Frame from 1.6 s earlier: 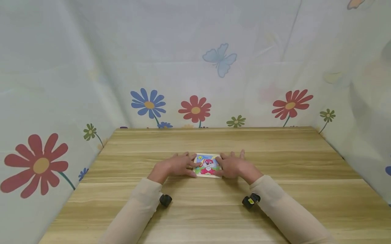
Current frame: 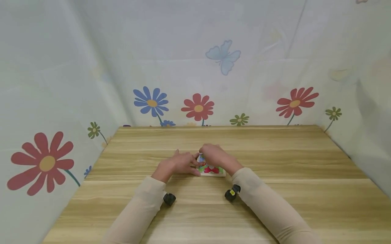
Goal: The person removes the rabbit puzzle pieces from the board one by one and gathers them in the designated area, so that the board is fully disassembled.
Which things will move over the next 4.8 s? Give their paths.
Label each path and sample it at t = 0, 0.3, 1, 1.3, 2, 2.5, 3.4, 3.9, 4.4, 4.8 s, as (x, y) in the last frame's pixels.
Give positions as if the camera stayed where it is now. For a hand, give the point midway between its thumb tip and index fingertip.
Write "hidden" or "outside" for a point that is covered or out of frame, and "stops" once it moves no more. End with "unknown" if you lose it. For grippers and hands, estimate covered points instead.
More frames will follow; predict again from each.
blue corner puzzle piece with yellow sun: (202, 156) (202, 156) (202, 156) (202, 156) (202, 156) (203, 154) (224, 148) (234, 153) (234, 154) hidden
right hand: (200, 155) (200, 156) (200, 158) (202, 156) (202, 156) (201, 155) (221, 148) (231, 152) (230, 153) (221, 151)

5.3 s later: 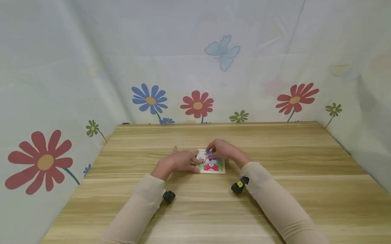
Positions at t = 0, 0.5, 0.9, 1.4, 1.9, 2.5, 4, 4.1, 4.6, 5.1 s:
blue puzzle piece with red rabbit head top: (210, 154) (210, 154) (210, 154) (209, 153) (210, 152) (218, 147) (242, 150) stops
right hand: (204, 154) (203, 155) (203, 154) (203, 154) (203, 154) (211, 148) (238, 149) (238, 150) (236, 150) (235, 145)

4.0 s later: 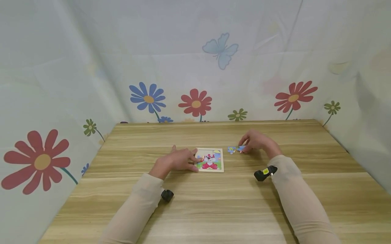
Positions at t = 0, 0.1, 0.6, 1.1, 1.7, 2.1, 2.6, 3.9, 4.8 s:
blue corner puzzle piece with pale yellow cloud: (217, 152) (217, 152) (217, 152) (217, 152) (217, 152) (217, 152) (217, 151) (218, 150) (233, 142)
right hand: (236, 148) (236, 148) (235, 149) (234, 143) (211, 151) (210, 154) (210, 154) (210, 152) (225, 142)

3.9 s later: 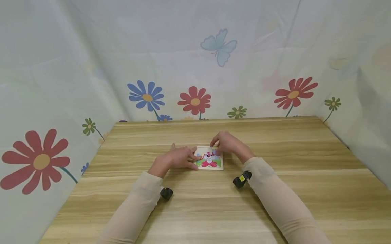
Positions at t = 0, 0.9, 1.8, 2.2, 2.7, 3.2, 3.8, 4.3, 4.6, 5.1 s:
blue corner puzzle piece with pale yellow cloud: (217, 148) (232, 140) (253, 146) stops
right hand: (209, 150) (224, 140) (247, 142) (247, 146) (248, 143) (212, 150) (199, 154) (198, 155) (197, 155) (196, 152)

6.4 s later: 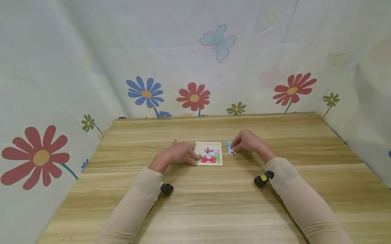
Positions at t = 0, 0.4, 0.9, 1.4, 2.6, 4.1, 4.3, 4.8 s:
puzzle piece with red and white rabbit face: (209, 152) (209, 152) (209, 152) (209, 152) (209, 152) (209, 150) (209, 149) (235, 143)
right hand: (228, 148) (227, 149) (227, 150) (226, 146) (205, 153) (204, 150) (204, 149) (228, 138)

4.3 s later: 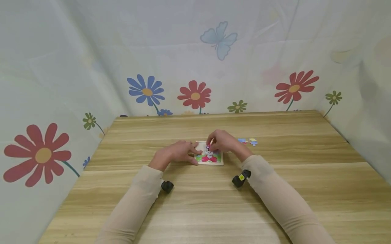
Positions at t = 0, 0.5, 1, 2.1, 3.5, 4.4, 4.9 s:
puzzle piece with red and white rabbit face: (210, 147) (235, 142) (244, 147) (241, 148) hidden hidden (242, 150)
light blue edge puzzle piece with pink spot: (218, 154) (218, 154) (218, 154) (218, 154) (216, 152) (215, 149) (229, 145)
right hand: (205, 147) (229, 137) (240, 144) (232, 145) (210, 151) (212, 148) (225, 140)

